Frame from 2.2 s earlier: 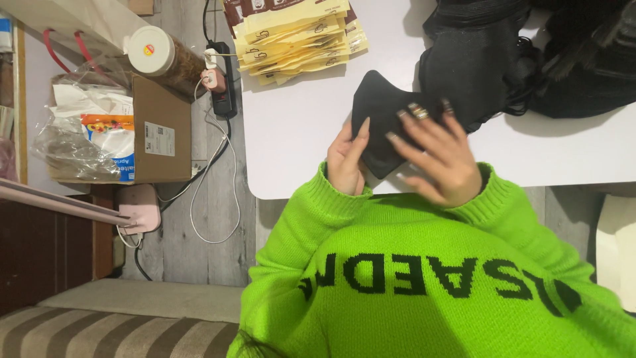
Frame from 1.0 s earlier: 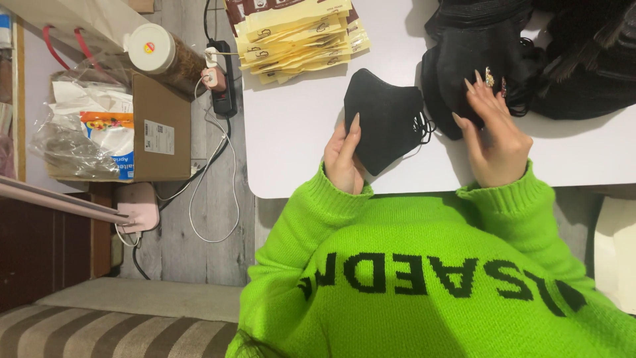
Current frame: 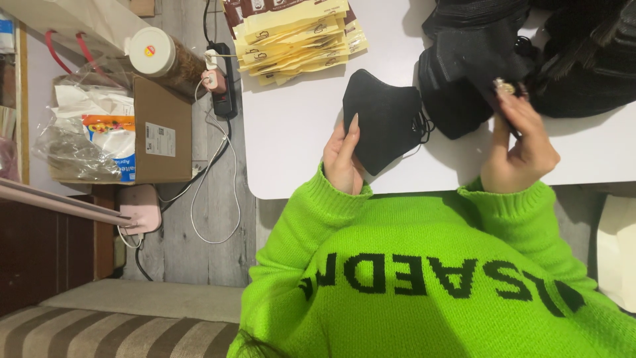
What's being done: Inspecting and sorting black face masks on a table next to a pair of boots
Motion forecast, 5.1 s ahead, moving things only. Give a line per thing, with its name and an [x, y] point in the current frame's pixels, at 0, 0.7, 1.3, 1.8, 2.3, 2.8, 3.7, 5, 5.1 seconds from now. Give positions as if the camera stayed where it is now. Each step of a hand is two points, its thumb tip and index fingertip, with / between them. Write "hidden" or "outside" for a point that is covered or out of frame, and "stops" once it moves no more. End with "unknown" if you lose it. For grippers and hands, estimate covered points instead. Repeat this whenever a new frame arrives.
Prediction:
black face mask: [487, 72] [410, 116] [399, 118] [396, 120] [393, 120] stops
left hand: [355, 130]/[352, 108] [361, 127]/[360, 107] [355, 128]/[358, 109] [365, 129]/[366, 110] [370, 126]/[371, 104] [359, 128]/[359, 106] stops
right hand: [502, 109]/[504, 104] [402, 156]/[387, 142] [402, 162]/[376, 149] [400, 168]/[371, 154] [384, 182]/[371, 157] [461, 138]/[471, 116] [465, 109]/[471, 97] [479, 102]/[485, 93] [492, 102]/[499, 97]

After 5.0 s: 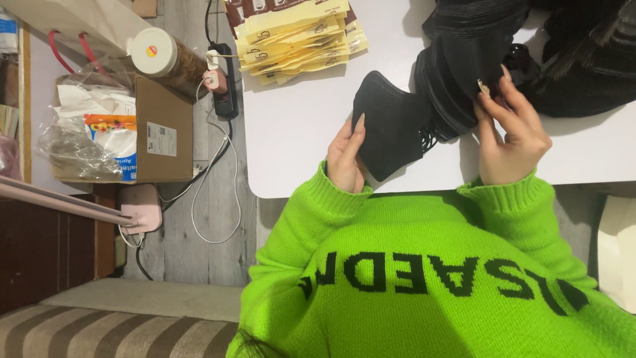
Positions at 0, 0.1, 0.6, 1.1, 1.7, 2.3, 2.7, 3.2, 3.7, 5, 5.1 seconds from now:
small stack of black face masks: [391, 123] [390, 123] [386, 121] [375, 118] [392, 122] [392, 122] [384, 123] [380, 123] [383, 123] [389, 124] [389, 124]
black face mask: [392, 123] [391, 123] [387, 121] [372, 112] hidden hidden hidden hidden hidden hidden hidden
black face mask: [477, 67] [484, 64] [455, 88] [412, 114] [399, 119] [397, 119] [386, 123] [380, 124] [384, 124] [390, 126] [390, 125]
right hand: [480, 102]/[486, 92] [493, 102]/[500, 96] [449, 139]/[438, 141] [402, 162]/[383, 155] [398, 178]/[373, 171] [403, 187]/[374, 169] [437, 136]/[421, 136] [483, 112]/[479, 106] [450, 122]/[458, 101] [478, 107]/[486, 90] [481, 106]/[485, 90]

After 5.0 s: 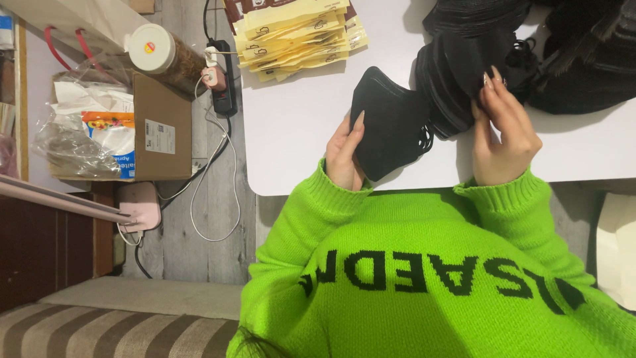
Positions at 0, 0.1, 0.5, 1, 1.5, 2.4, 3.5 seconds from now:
small stack of black face masks: [390, 121] [389, 121] [389, 122] [384, 118] [384, 117] [383, 114] [400, 132]
black face mask: [479, 68] [480, 68] [480, 66] [471, 76] [450, 85] [393, 112] hidden
left hand: [361, 127]/[360, 102] [361, 126]/[360, 103] [361, 126]/[362, 103] [357, 123]/[354, 99] [349, 121]/[354, 101] [355, 124]/[356, 102] [393, 156]/[386, 127]
right hand: [480, 104]/[487, 86] [482, 102]/[487, 86] [490, 106]/[490, 94] [488, 124]/[468, 101] [449, 125]/[441, 120] [392, 164]/[368, 156] [416, 137]/[423, 112]

